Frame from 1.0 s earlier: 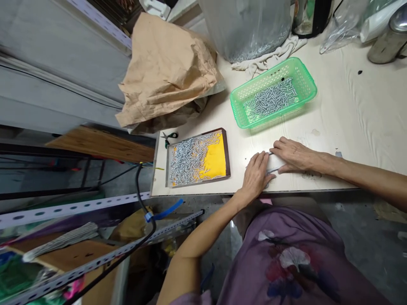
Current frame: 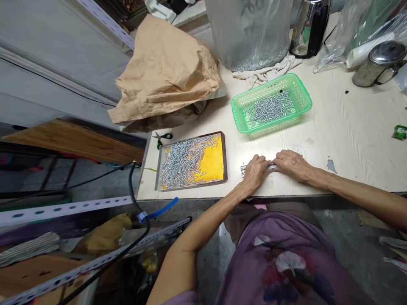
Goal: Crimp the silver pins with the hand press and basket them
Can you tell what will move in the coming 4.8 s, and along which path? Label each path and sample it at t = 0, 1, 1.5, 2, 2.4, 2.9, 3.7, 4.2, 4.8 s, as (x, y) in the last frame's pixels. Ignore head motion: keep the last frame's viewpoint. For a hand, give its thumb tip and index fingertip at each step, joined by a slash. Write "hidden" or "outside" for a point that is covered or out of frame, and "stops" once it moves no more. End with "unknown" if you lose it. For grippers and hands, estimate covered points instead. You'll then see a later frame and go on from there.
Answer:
silver hand press pliers: (268, 169) (259, 168) (256, 173) (256, 173) (256, 173) (256, 171) (258, 173) (256, 178) (256, 178)
silver pin: hidden hidden hidden hidden hidden (224, 153) (248, 182) (248, 185) (249, 186)
left hand: (273, 167)/(271, 164) (285, 186)/(285, 178) (223, 161)/(226, 160) (219, 147)/(224, 149) (216, 148)/(222, 148) (223, 157)/(225, 157) (250, 180)/(247, 185) (251, 182)/(247, 187) (253, 185)/(249, 189)
right hand: (271, 167)/(274, 164) (247, 182)/(251, 182) (249, 115)/(247, 115) (266, 150)/(262, 150) (267, 164)/(265, 166) (270, 169)/(268, 171) (274, 171)/(275, 177) (274, 173)/(274, 180) (275, 174)/(273, 181)

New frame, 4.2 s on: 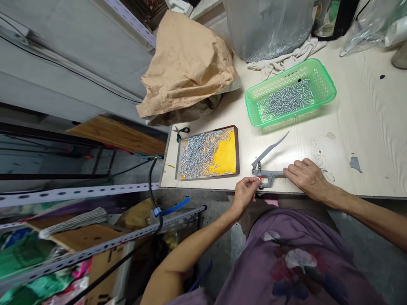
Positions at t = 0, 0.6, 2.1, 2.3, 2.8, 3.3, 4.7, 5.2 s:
silver hand press pliers: (268, 173) (268, 173) (271, 173) (275, 171) (283, 166) (281, 163) (257, 172) (257, 172)
left hand: (263, 177)/(259, 182) (265, 180)/(261, 184) (262, 181)/(260, 182) (277, 179)/(273, 164) (284, 172)/(286, 157) (284, 163)/(281, 163) (227, 164)/(231, 162) (230, 138)/(230, 140)
right hand: (288, 169)/(288, 176) (289, 170)/(287, 178) (284, 173)/(283, 159) (285, 174)/(283, 159) (291, 171)/(286, 162) (285, 160)/(287, 164) (246, 151)/(246, 154) (273, 121)/(270, 120)

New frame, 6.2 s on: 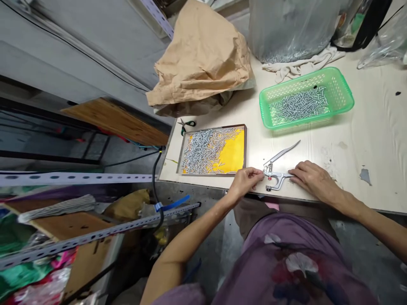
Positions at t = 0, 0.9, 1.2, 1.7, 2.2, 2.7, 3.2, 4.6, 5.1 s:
silver hand press pliers: (279, 174) (280, 173) (280, 174) (279, 174) (278, 172) (286, 169) (290, 169) (281, 170) (279, 169)
silver pin: (265, 174) (269, 181) (269, 182) (269, 182) (268, 182) hidden hidden hidden hidden
left hand: (265, 173)/(262, 175) (269, 183)/(269, 185) (273, 182)/(268, 186) (270, 183)/(269, 186) (272, 182)/(268, 188) (287, 175)/(288, 157) (293, 173)/(292, 166) (307, 193)/(305, 179) (303, 189)/(305, 174)
right hand: (292, 176)/(289, 175) (299, 177)/(292, 180) (291, 180)/(288, 164) (290, 179)/(283, 151) (290, 174)/(288, 161) (294, 175)/(289, 157) (296, 171)/(298, 168) (270, 179)/(270, 179) (266, 181)/(269, 182)

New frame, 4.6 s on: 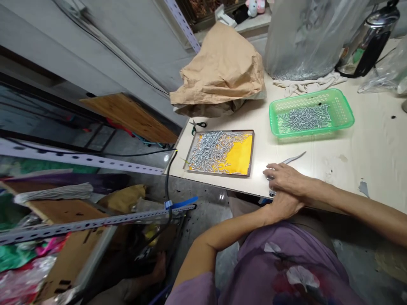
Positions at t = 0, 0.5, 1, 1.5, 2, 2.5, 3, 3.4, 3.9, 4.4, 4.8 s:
left hand: (308, 200)/(306, 187) (303, 197)/(306, 182) (258, 155)/(262, 154) (239, 141)/(241, 145) (276, 181)/(270, 182) (276, 185)/(271, 187) (274, 189)/(271, 191) (274, 190)/(272, 193) (273, 190)/(272, 192) (276, 191)/(271, 193) (277, 190)/(272, 193)
right hand: (273, 183)/(273, 184) (268, 186)/(271, 186) (296, 113)/(292, 115) (307, 149)/(297, 147) (299, 186)/(296, 185) (304, 185)/(298, 188) (304, 187)/(300, 190) (298, 190)/(297, 183) (295, 189)/(290, 161) (296, 189)/(294, 165) (296, 187)/(294, 168)

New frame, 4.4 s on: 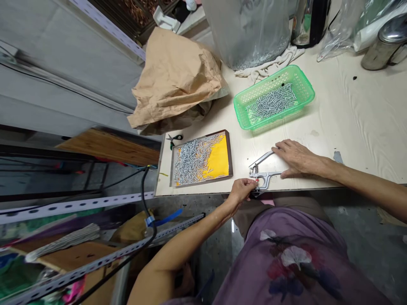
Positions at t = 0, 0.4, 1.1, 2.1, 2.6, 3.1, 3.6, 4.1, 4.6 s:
silver hand press pliers: (265, 171) (264, 171) (273, 169) (278, 169) (265, 168) (265, 168) (257, 173) (262, 172) (264, 172)
left hand: (260, 182)/(256, 185) (261, 181)/(257, 185) (274, 176)/(274, 162) (285, 168)/(278, 167) (293, 188)/(292, 173) (292, 192)/(291, 180) (212, 168)/(214, 171) (246, 175)/(246, 176) (256, 180)/(255, 183)
right hand: (279, 174)/(272, 153) (278, 173)/(272, 155) (280, 172)/(271, 159) (284, 166)/(285, 165) (280, 144)/(282, 145) (250, 181)/(253, 182) (251, 96)/(254, 94) (273, 174)/(274, 175) (275, 175)/(276, 178)

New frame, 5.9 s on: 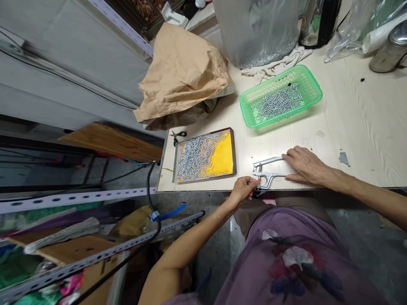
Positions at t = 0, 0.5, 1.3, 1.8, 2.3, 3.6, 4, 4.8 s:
silver hand press pliers: (268, 172) (278, 170) (280, 167) (267, 163) (268, 163) (264, 164) (268, 165) (268, 168)
silver pin: hidden hidden hidden hidden hidden (221, 143) (259, 171) (261, 177)
left hand: (261, 180)/(256, 186) (281, 176)/(284, 159) (282, 168)/(276, 168) (288, 171)/(289, 158) (296, 178)/(296, 167) (221, 146)/(223, 147) (263, 171)/(259, 176) (265, 179)/(256, 183)
right hand: (284, 174)/(283, 161) (287, 177)/(282, 159) (286, 165)/(287, 169) (285, 145)/(283, 143) (260, 170)/(260, 171) (275, 150)/(273, 152) (283, 167)/(282, 170) (280, 172)/(277, 158)

